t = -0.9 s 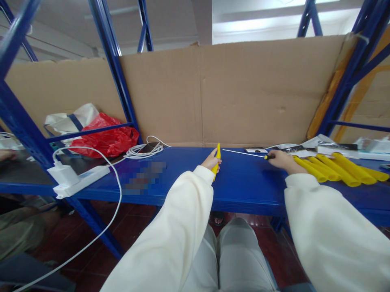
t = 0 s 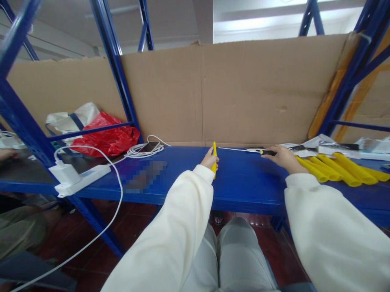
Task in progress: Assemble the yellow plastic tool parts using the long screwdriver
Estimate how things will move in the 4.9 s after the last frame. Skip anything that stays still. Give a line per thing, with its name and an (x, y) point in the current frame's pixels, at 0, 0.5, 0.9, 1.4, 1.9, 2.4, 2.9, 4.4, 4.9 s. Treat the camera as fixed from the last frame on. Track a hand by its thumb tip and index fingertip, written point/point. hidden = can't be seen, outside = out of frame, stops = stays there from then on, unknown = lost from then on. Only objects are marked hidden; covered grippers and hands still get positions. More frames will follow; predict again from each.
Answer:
right hand: (261, 154)/(262, 152) (265, 156)/(264, 150) (266, 148)/(264, 145) (261, 147)/(272, 146) (278, 140)/(280, 139) (277, 135)/(282, 143) (274, 140)/(280, 142) unknown

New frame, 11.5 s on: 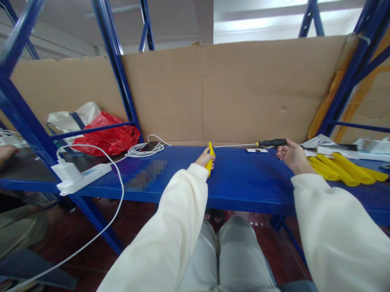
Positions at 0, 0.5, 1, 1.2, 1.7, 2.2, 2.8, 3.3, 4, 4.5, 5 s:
long black and yellow screwdriver: (252, 144) (252, 145) (252, 145) (252, 144) (252, 145) (252, 145) (252, 146) (253, 147) (255, 148) (259, 150) (261, 154)
right hand: (282, 135)/(282, 144) (279, 138)/(283, 144) (280, 136)/(285, 142) (279, 138)/(283, 142) (278, 138)/(282, 144) (276, 139)/(279, 144) (275, 139)/(277, 145) (276, 139)/(273, 146) (279, 142)/(275, 147) (284, 146)/(281, 147) (285, 148)/(281, 150)

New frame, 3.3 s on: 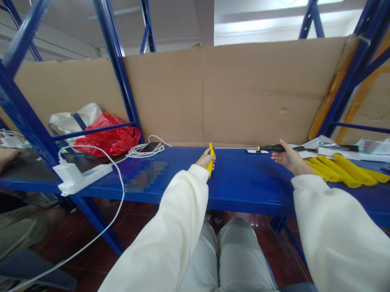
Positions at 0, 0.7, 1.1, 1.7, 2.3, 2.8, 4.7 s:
long black and yellow screwdriver: (253, 148) (255, 149) (260, 151) (262, 155) (260, 159) (259, 160) (260, 162)
left hand: (215, 160)/(211, 148) (216, 160)/(212, 148) (218, 159)/(212, 148) (217, 158)/(213, 150) (221, 159)/(210, 151) (219, 164)/(217, 153) (218, 164)/(218, 157)
right hand: (277, 140)/(274, 147) (279, 142)/(275, 148) (284, 147)/(281, 148) (285, 149)/(282, 150) (275, 156)/(280, 155) (277, 156)/(278, 164) (257, 154)/(262, 151)

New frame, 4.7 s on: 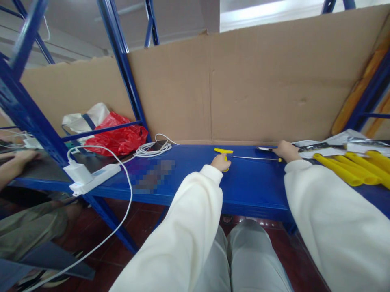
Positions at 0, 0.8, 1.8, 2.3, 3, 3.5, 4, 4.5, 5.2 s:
yellow T-shaped plastic tool: (224, 157) (223, 165) (223, 160) (223, 154) (207, 148) (213, 147) (205, 149) (216, 149) (245, 166)
black and white card sleeve: (268, 148) (239, 148) (242, 147) (242, 145) (243, 145) (242, 146) (241, 146) (236, 154) (236, 147)
left hand: (228, 162)/(228, 155) (233, 149)/(234, 154) (225, 152)/(223, 149) (224, 161)/(223, 154) (206, 144)/(209, 143) (214, 143)/(215, 142) (204, 138)/(202, 141) (217, 136)/(215, 143) (233, 143)/(234, 145)
right hand: (270, 150)/(275, 147) (246, 149)/(246, 143) (242, 147)/(251, 150) (244, 147)/(250, 148) (244, 146)/(250, 147) (243, 146)/(249, 147) (243, 144)/(249, 146) (241, 152)/(249, 153) (240, 149)/(249, 152)

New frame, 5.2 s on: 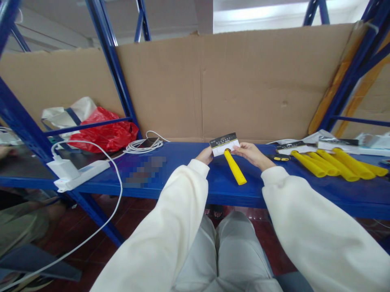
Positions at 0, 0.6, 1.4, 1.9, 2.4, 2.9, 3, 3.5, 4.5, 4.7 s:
yellow T-shaped plastic tool: (232, 163) (238, 163) (239, 164) (246, 160) (313, 156) hidden hidden hidden hidden hidden
black and white card sleeve: (224, 144) (224, 146) (222, 151) (229, 146) (291, 149) hidden hidden hidden hidden hidden
left hand: (222, 141)/(223, 143) (222, 144)/(219, 147) (218, 151)/(213, 142) (218, 150)/(213, 143) (217, 150)/(215, 145) (219, 152)/(217, 147) (217, 151)/(218, 148) (216, 154)/(219, 157) stops
right hand: (228, 147)/(236, 149) (227, 146)/(235, 146) (226, 160)/(228, 151) (237, 156)/(229, 153) (306, 142)/(304, 144) (297, 142)/(297, 141) (291, 138)/(291, 136) (272, 150)/(270, 149) stops

